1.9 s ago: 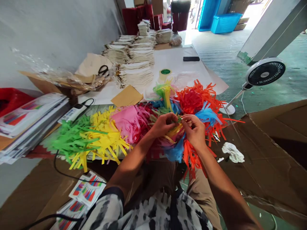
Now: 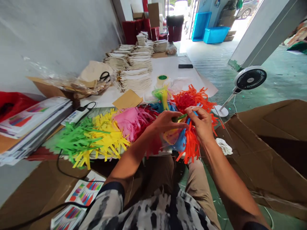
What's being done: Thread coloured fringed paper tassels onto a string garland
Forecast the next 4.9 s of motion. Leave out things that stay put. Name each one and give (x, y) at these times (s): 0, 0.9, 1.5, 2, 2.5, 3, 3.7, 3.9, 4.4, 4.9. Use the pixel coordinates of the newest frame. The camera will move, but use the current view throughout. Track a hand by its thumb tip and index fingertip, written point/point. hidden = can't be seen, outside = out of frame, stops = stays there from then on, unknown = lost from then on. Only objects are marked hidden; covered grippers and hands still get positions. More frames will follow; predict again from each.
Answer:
string garland of coloured tassels: (178, 135) (171, 135) (172, 136) (172, 135) (173, 136) (172, 133) (172, 134) (172, 135) (174, 139) (174, 139)
orange paper tassel: hidden hidden hidden (206, 115) (208, 118) (209, 120) (207, 116) (192, 118) (190, 124) (190, 122)
blue paper tassel: (200, 115) (200, 115) (205, 109) (193, 93) (193, 95) (195, 103) stops
left hand: (189, 125)/(180, 123) (193, 117)/(191, 119) (199, 119)/(200, 125) (198, 103)/(204, 105) (211, 110)/(209, 113) (198, 111)/(201, 111) (205, 99)/(202, 99) (198, 108)/(193, 109) (196, 124)/(189, 123) (192, 123)/(188, 121)
right hand: (188, 110)/(187, 112) (189, 136)/(191, 143) (188, 136)/(188, 142) (187, 137)/(185, 141) (187, 137)/(186, 141) (187, 137)/(186, 142) (191, 136)/(189, 142) (197, 128)/(193, 131) (193, 121)/(193, 121) (192, 120)/(191, 121)

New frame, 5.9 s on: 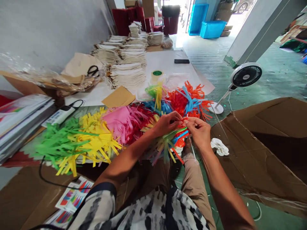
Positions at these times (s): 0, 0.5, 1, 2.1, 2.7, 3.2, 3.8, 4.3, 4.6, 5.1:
string garland of coloured tassels: (167, 141) (165, 141) (164, 141) (162, 141) (159, 140) (158, 140) (158, 141) (160, 144) stops
orange paper tassel: (184, 123) (181, 123) (180, 122) (176, 122) (173, 120) (171, 119) (173, 118) (170, 121) (170, 124) (170, 125)
left hand: (183, 123)/(181, 121) (181, 122)/(178, 119) (178, 122)/(177, 120) (176, 122)/(173, 120) (174, 116)/(172, 116) (171, 108)/(169, 113) (173, 110)/(170, 113) (170, 113)/(169, 115) (173, 114)/(171, 118) (172, 117)/(172, 119)
right hand: (184, 121)/(183, 119) (181, 122)/(182, 121) (179, 121)/(181, 122) (177, 120)/(176, 119) (177, 118)/(178, 111) (172, 119)/(178, 112) (173, 120)/(180, 111) (174, 122)/(180, 112) (173, 123)/(177, 114) (173, 123)/(177, 114)

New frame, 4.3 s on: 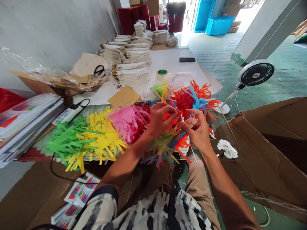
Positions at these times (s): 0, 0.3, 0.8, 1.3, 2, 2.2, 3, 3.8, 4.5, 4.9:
string garland of coloured tassels: (166, 144) (166, 144) (166, 145) (166, 145) (166, 145) (165, 144) (165, 145) (170, 149) (174, 142) (172, 140)
blue paper tassel: (200, 103) (200, 103) (200, 103) (200, 103) (200, 103) (200, 103) (200, 103) (200, 103) (201, 103) (207, 103)
left hand: (176, 113)/(175, 115) (179, 114)/(177, 118) (178, 117)/(177, 119) (176, 115)/(175, 118) (180, 118)/(172, 119) (179, 117)/(172, 117) (178, 126)/(177, 120) (184, 127)/(186, 120) (193, 115)/(189, 119) (212, 92)/(214, 94)
right hand: (180, 122)/(187, 112) (179, 124)/(183, 114) (179, 123)/(183, 114) (178, 124)/(182, 115) (178, 125)/(182, 115) (177, 124)/(181, 115) (177, 124)/(182, 112) (185, 124)/(186, 125) (197, 126)/(196, 128) (197, 127)/(195, 128)

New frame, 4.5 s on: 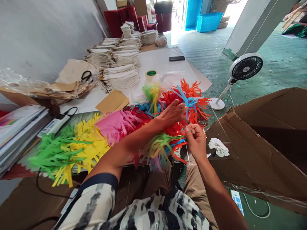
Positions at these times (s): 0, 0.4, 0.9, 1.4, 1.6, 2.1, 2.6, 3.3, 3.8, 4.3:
blue paper tassel: (190, 103) (194, 103) (177, 123) (175, 122) (176, 122) (176, 122) (175, 124) (172, 127) stops
left hand: (183, 115)/(179, 119) (195, 92)/(198, 93) (183, 120)/(180, 117) (179, 119)/(174, 118) (180, 121)/(176, 120) (178, 121)/(175, 119) (178, 122)/(175, 120) (178, 124)/(175, 122) (177, 121)/(172, 119) (177, 122)/(173, 120)
right hand: (186, 127)/(186, 130) (185, 128)/(185, 130) (190, 126)/(191, 128) (189, 123)/(189, 125) (181, 124)/(181, 125) (179, 122)/(180, 123) (179, 122)/(178, 123) (179, 121)/(178, 122) (176, 121)/(176, 123) (176, 123)/(176, 124)

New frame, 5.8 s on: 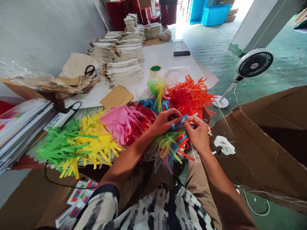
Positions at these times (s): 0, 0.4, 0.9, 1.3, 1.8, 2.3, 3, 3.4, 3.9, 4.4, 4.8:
blue paper tassel: (178, 125) (178, 125) (179, 124) (180, 125) (179, 126) (172, 125) (175, 127) (177, 124) (177, 124) stops
left hand: (185, 121)/(181, 119) (186, 123)/(182, 120) (184, 121)/(181, 121) (184, 121)/(185, 120) (182, 121)/(181, 121) (181, 117)/(175, 115) (182, 120)/(183, 121) (179, 117)/(178, 116) (180, 120)/(180, 120) (183, 119)/(180, 121) (184, 116)/(183, 114)

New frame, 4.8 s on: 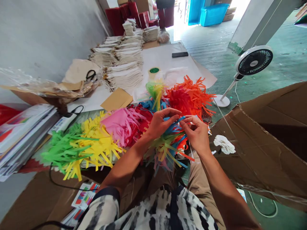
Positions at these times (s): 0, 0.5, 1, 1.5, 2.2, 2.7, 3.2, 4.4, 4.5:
blue paper tassel: (174, 127) (173, 127) (177, 129) (178, 128) (166, 127) (171, 130) (168, 131) (161, 134) (161, 134)
red paper tassel: (178, 99) (178, 99) (178, 99) (178, 99) (182, 98) (184, 116) (181, 117) (178, 124) (177, 124)
left hand: (181, 117)/(181, 114) (183, 117)/(180, 118) (182, 115)/(181, 114) (185, 132)/(174, 131) (178, 94)/(180, 88) (186, 115)/(189, 114) (185, 106)/(189, 105) (183, 119)/(181, 115) (182, 116)/(180, 115)
right hand: (178, 122)/(181, 124) (178, 122)/(180, 125) (180, 121)/(181, 122) (200, 121)/(201, 124) (193, 122)/(192, 126) (195, 122)/(193, 123) (192, 120)/(192, 121) (182, 122)/(183, 123) (180, 124)/(181, 124)

